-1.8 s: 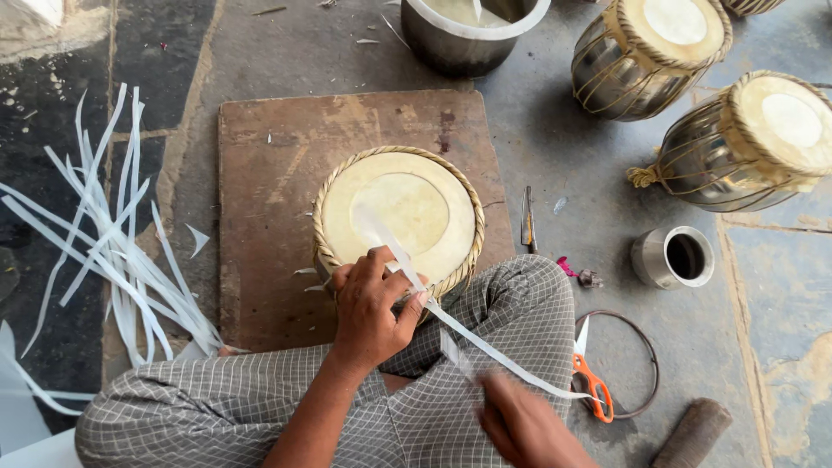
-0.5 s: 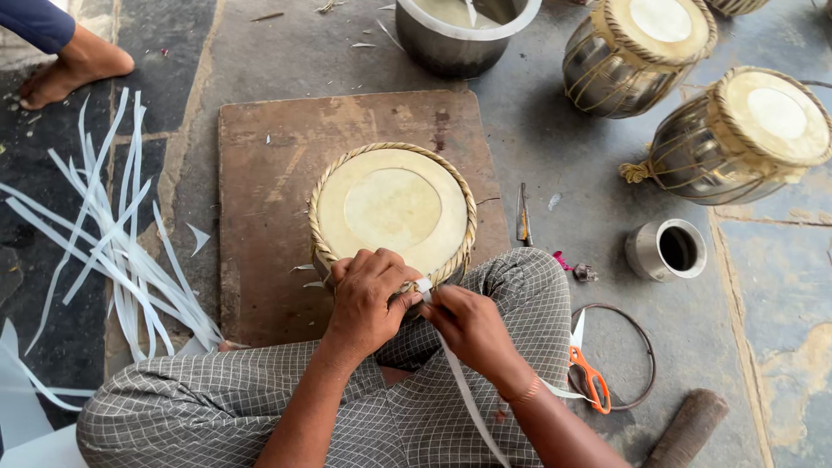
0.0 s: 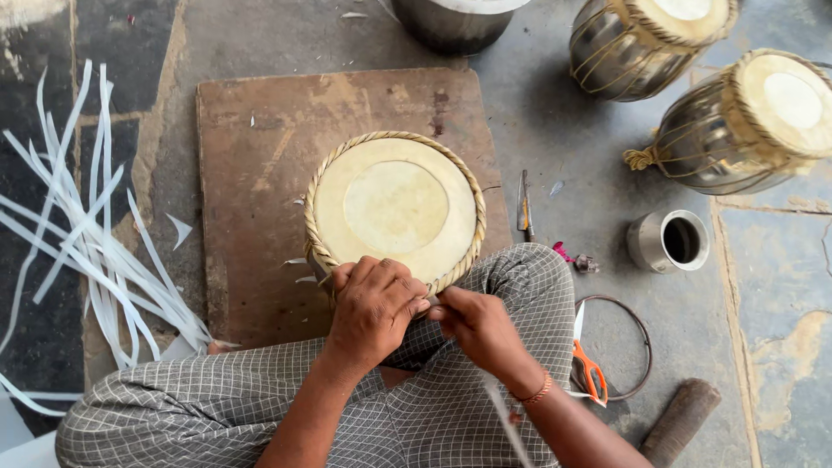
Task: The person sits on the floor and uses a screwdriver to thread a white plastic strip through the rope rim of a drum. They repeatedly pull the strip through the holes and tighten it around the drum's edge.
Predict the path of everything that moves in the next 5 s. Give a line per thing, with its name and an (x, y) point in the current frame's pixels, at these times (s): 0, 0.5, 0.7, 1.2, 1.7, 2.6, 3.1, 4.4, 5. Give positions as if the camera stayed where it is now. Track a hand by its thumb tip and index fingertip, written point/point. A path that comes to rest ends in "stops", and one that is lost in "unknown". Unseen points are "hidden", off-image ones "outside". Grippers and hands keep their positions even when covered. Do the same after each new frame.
white plastic strip: (491, 387) (440, 311) (464, 344) (446, 350) (419, 298) (410, 325) (417, 376) (397, 379) (412, 363)
screwdriver with wooden handle: hidden hidden outside (575, 308) (411, 183) (370, 230) (397, 249) (410, 242) (410, 242)
left hand: (430, 299)/(423, 292) (419, 295)/(418, 274) (419, 301)/(423, 273) (410, 294)/(395, 284) (389, 261)/(394, 238) (370, 254)/(365, 247) (417, 340)/(408, 345) (416, 376)/(430, 366) (409, 402)/(411, 394)
right hand: (432, 309)/(444, 316) (460, 351)/(466, 325) outside/(486, 457) (633, 292)/(586, 278) (458, 158)/(464, 137) (366, 191)/(361, 178) (380, 196)/(396, 166) (428, 391)/(422, 381) (417, 363)/(399, 360)

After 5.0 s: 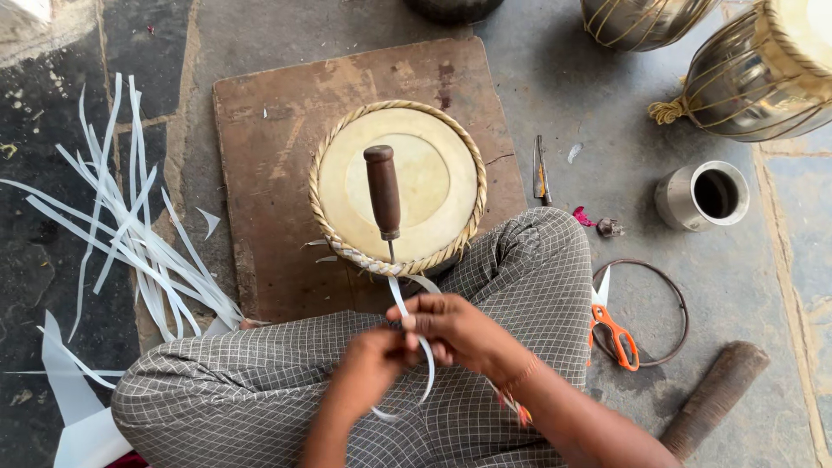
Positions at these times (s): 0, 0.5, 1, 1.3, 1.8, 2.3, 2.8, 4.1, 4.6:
white plastic strip: (408, 320) (376, 322) (376, 322) (376, 325) (386, 325) (372, 316) (427, 295) (418, 266) (409, 232)
screwdriver with wooden handle: (385, 202) (385, 202) (385, 202) (385, 202) (371, 198) (360, 191) (492, 122) (438, 398) (438, 398)
left hand: (411, 357)/(414, 350) (377, 286)/(378, 283) (380, 291)/(379, 288) (383, 292)/(383, 288) (390, 285)/(388, 279) (388, 282)/(389, 264) (394, 269)/(400, 263) (388, 265)/(383, 243) (405, 277)/(392, 261)
right hand: (406, 316)/(392, 317) (372, 382)/(359, 377) (372, 384)/(360, 379) (372, 385)/(359, 381) (357, 188)/(381, 130) (333, 187)/(349, 141) (457, 178)/(452, 152) (394, 243)/(401, 232) (400, 248)/(402, 232)

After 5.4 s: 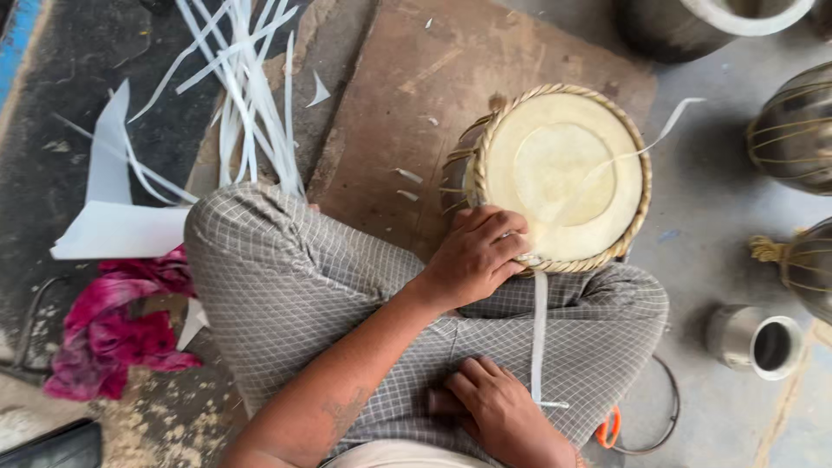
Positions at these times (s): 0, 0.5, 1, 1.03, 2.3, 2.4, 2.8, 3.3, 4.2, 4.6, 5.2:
white plastic strip: (539, 292) (539, 304) (553, 275) (553, 273) (485, 346) (480, 351) (464, 331) (481, 321) (497, 318) (499, 323) (523, 294)
screwdriver with wooden handle: (474, 403) (728, 273) (648, 208) (647, 208) (550, 213) (550, 213) (550, 213) (550, 213) (550, 213) (566, 208) (524, 402)
left hand: (522, 269)/(527, 248) (544, 247)/(529, 229) (554, 231)/(543, 229) (553, 230)/(543, 228) (491, 281)/(492, 297) (494, 285)/(490, 296) (503, 343)/(515, 337) (494, 304)/(498, 300) (518, 287)/(502, 272) (513, 298)/(539, 294) (516, 278)/(529, 266)
right hand: (459, 424)/(447, 388) (812, 252)/(824, 244) (708, 215)/(695, 194) (698, 208)/(691, 190) (475, 361)/(461, 369) (508, 381)/(492, 389) (552, 399)/(549, 391) (526, 337)/(532, 330) (591, 249)/(617, 227) (624, 163)/(600, 134) (504, 386)/(502, 360)

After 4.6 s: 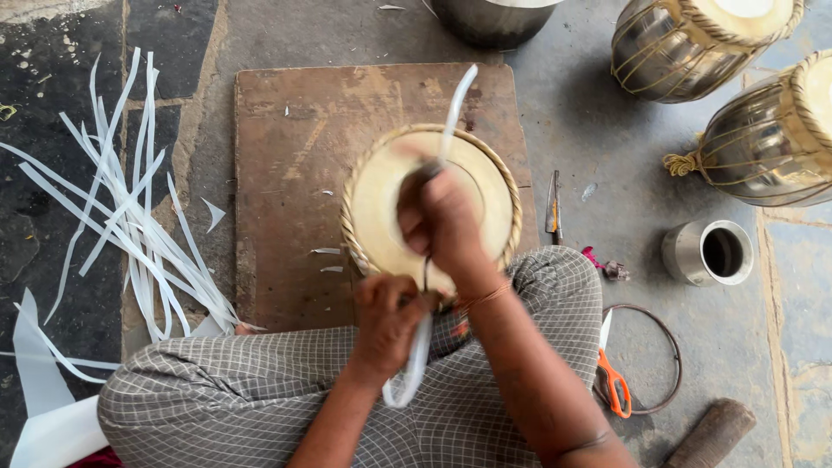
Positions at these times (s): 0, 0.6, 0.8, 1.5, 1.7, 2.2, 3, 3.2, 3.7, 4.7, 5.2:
white plastic strip: (420, 338) (427, 302) (430, 300) (444, 242) (504, 239) (469, 256) (466, 278) (485, 273) (437, 239) (429, 207) (429, 207)
screwdriver with wooden handle: (419, 214) (467, 402) (467, 402) (467, 402) (467, 402) (467, 402) (467, 402) (467, 402) (460, 419) (499, 181) (527, 204)
left hand: (426, 308)/(442, 296) (421, 289)/(420, 276) (427, 293)/(422, 284) (429, 291)/(426, 283) (436, 297)/(430, 291) (447, 303)/(433, 288) (443, 288)/(435, 273) (443, 292)/(435, 276) (449, 306)/(452, 280) (450, 282)/(451, 268) (453, 293)/(444, 281)
right hand: (430, 163)/(412, 141) (442, 396)/(433, 372) (437, 287)/(440, 277) (432, 280)/(444, 273) (475, 248)/(478, 254) (452, 362)/(425, 277) (440, 252)/(448, 253) (460, 242)/(456, 236) (473, 441)/(448, 409) (523, 150)/(543, 127) (554, 172)/(572, 151)

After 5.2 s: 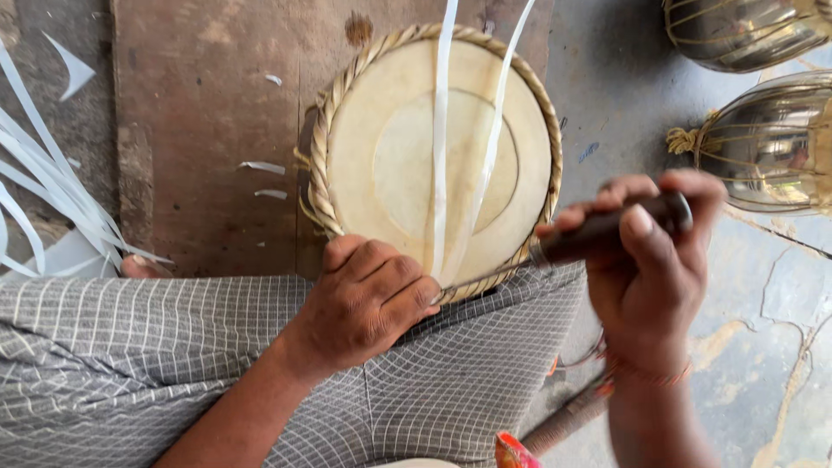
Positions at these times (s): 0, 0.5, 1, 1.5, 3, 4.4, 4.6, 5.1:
white plastic strip: (439, 214) (439, 214) (439, 214) (439, 214) (439, 214) (414, 359) (406, 365) (462, 327)
screwdriver with wooden handle: (578, 241) (564, 260) (559, 297) (539, 331) (443, 391) (443, 458) stops
left hand: (436, 311)/(429, 297) (424, 298)/(420, 305) (421, 304)/(417, 305) (424, 296)/(414, 296) (444, 273)/(428, 236) (462, 444)/(463, 420) (457, 442)/(462, 416) (480, 444)/(474, 426)
right hand: (638, 217)/(668, 192) (597, 277)/(543, 255) (593, 342)/(547, 304) (563, 365)/(524, 312) (442, 392)/(443, 332) (446, 434)/(443, 426) (455, 450)/(444, 429) (467, 403)/(456, 406)

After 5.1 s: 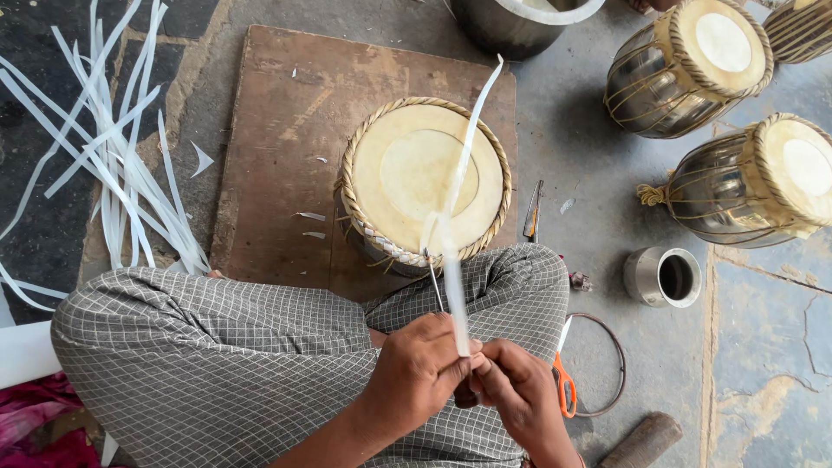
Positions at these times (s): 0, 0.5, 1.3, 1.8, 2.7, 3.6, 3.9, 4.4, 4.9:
white plastic strip: (451, 266) (409, 221) (412, 223) (419, 221) (440, 224) (434, 275) (421, 273) (426, 282) (437, 276)
screwdriver with wooden handle: (455, 364) (449, 347) (451, 350) (455, 340) (465, 403) (465, 403) (465, 403) (465, 403) (490, 432)
left hand: (481, 360)/(475, 349) (414, 248)/(396, 251) (411, 247)/(398, 248) (434, 255)/(418, 253) (416, 255)/(421, 252) (428, 242)/(417, 234) (436, 246)/(412, 233) (439, 241)/(413, 233) (424, 281)/(426, 260)
right hand: (478, 358)/(472, 369) (467, 348)/(462, 346) (463, 344)/(457, 340) (455, 315)/(431, 307) (428, 272)/(451, 285) (493, 297)/(490, 295) (419, 285)/(414, 303) (431, 305)/(432, 333) (513, 452)/(508, 427)

